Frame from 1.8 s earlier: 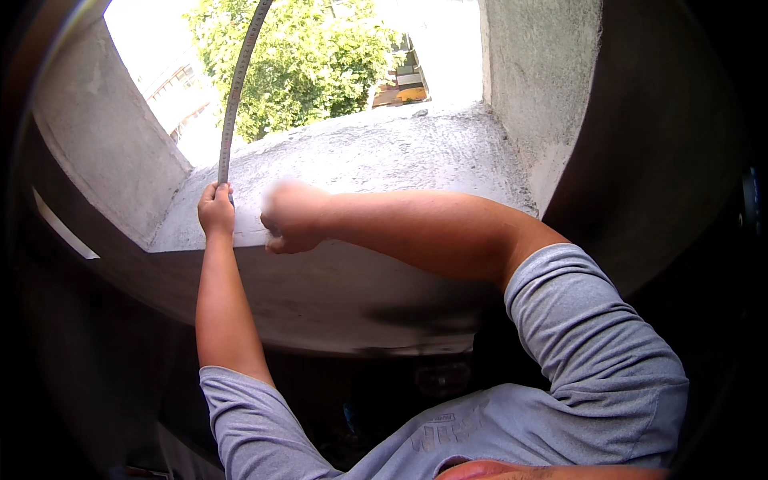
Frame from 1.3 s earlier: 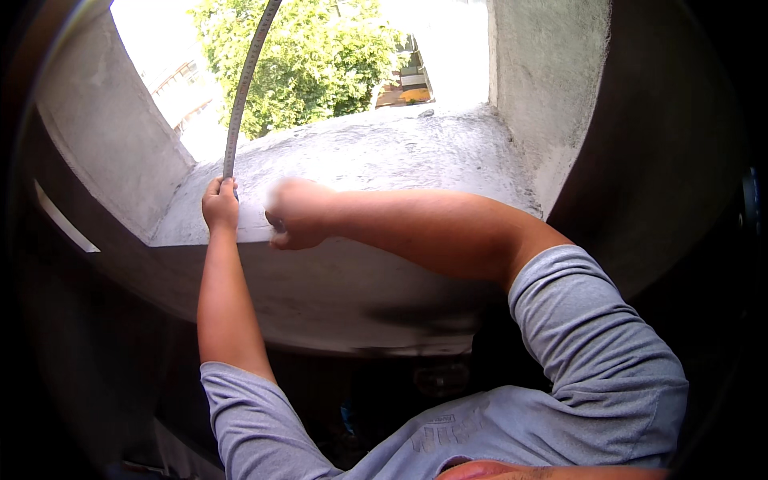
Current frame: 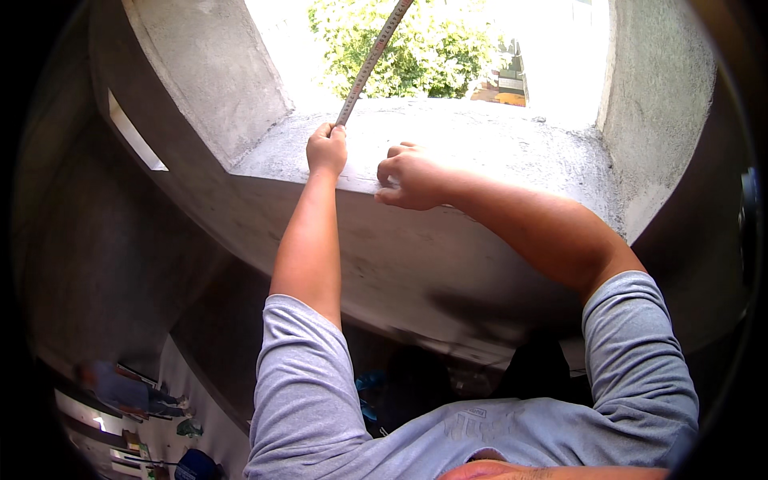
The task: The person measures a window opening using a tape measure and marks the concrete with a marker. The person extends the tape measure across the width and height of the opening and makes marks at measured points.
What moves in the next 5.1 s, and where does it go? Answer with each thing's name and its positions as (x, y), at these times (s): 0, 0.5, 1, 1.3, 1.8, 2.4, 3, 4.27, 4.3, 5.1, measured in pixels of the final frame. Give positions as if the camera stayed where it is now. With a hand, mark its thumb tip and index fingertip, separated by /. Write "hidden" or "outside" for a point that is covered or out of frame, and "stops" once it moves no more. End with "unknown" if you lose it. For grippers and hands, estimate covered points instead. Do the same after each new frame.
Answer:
tape measure with black case: (335, 132) (335, 132) (335, 132) (334, 132) (334, 132) (333, 133) (343, 130) (331, 131) (327, 134) (356, 117)
left hand: (340, 127)/(344, 134) (340, 127)/(344, 134) (340, 127)/(344, 135) (340, 127)/(344, 134) (340, 128)/(343, 135) (338, 127)/(342, 136) (346, 123)/(351, 131) (338, 125)/(344, 132) (333, 127)/(339, 134) (353, 118)/(359, 120)
right hand: (381, 198)/(393, 186) (382, 200)/(391, 187) (386, 204)/(392, 186) (386, 207)/(390, 184) (387, 206)/(390, 185) (384, 206)/(390, 184) (533, 99)/(536, 100) (520, 111)/(536, 110) (516, 111)/(532, 109) (552, 97)/(556, 101)

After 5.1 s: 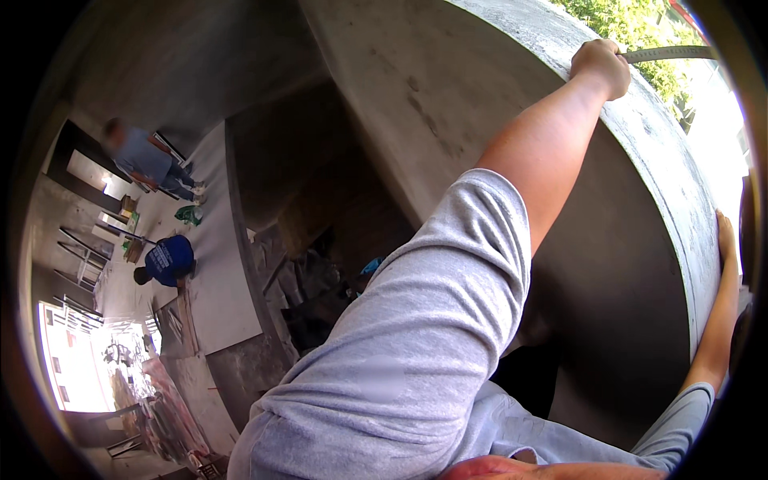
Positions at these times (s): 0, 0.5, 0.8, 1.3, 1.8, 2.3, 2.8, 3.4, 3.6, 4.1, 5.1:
tape measure with black case: (617, 60) (610, 58) (610, 74) (611, 86) (601, 86) (594, 100) (582, 99) (575, 122) (572, 123) (570, 125) (658, 368)
black marker: hidden hidden hidden hidden hidden hidden hidden hidden hidden (512, 476) (664, 411)
left hand: (615, 59)/(614, 64) (613, 57)/(611, 65) (617, 69)/(613, 76) (616, 82)/(615, 83) (608, 83)/(608, 82) (598, 98)/(598, 94) (589, 102)/(585, 101) (582, 126)/(578, 122) (577, 126)/(574, 121) (576, 127)/(572, 121) (684, 332)/(682, 349)
right hand: (719, 207)/(716, 212) (717, 210)/(715, 221) (718, 226)/(716, 234) (709, 229)/(712, 240) (677, 227)/(682, 225) outside (502, 473)/(496, 461) (508, 458)/(501, 450) (506, 454)/(500, 447) (507, 467)/(498, 459) (664, 420)/(653, 417)

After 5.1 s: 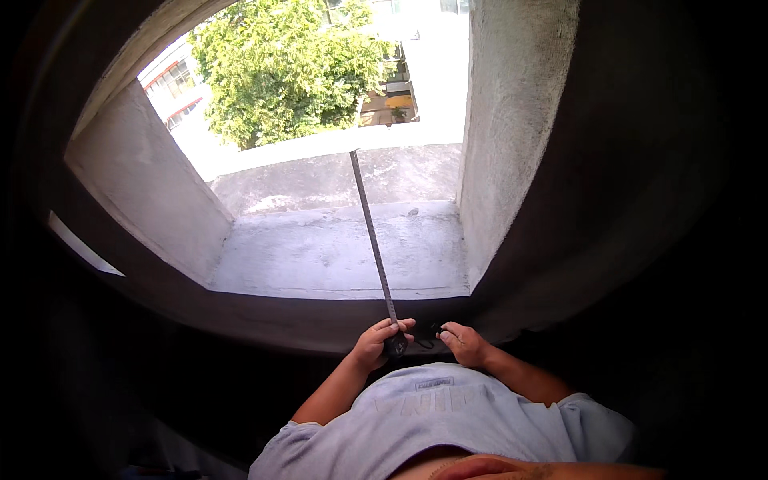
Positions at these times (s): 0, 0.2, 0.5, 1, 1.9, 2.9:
tape measure with black case: (396, 344) (406, 359) (402, 357) (388, 354) (378, 365) (368, 369)
black marker: (442, 332) (428, 343) (420, 345) (438, 326) (397, 305) (387, 319)
left hand: (395, 324)/(404, 325) (403, 340)/(414, 342) (396, 342)/(405, 343) (384, 335)/(393, 335) (370, 348)/(378, 347) (359, 352)/(369, 351)
right hand: (444, 335)/(443, 337) (431, 341)/(425, 340) (420, 346)/(412, 345) (434, 334)/(429, 326) (392, 297)/(390, 310) (383, 318)/(380, 323)

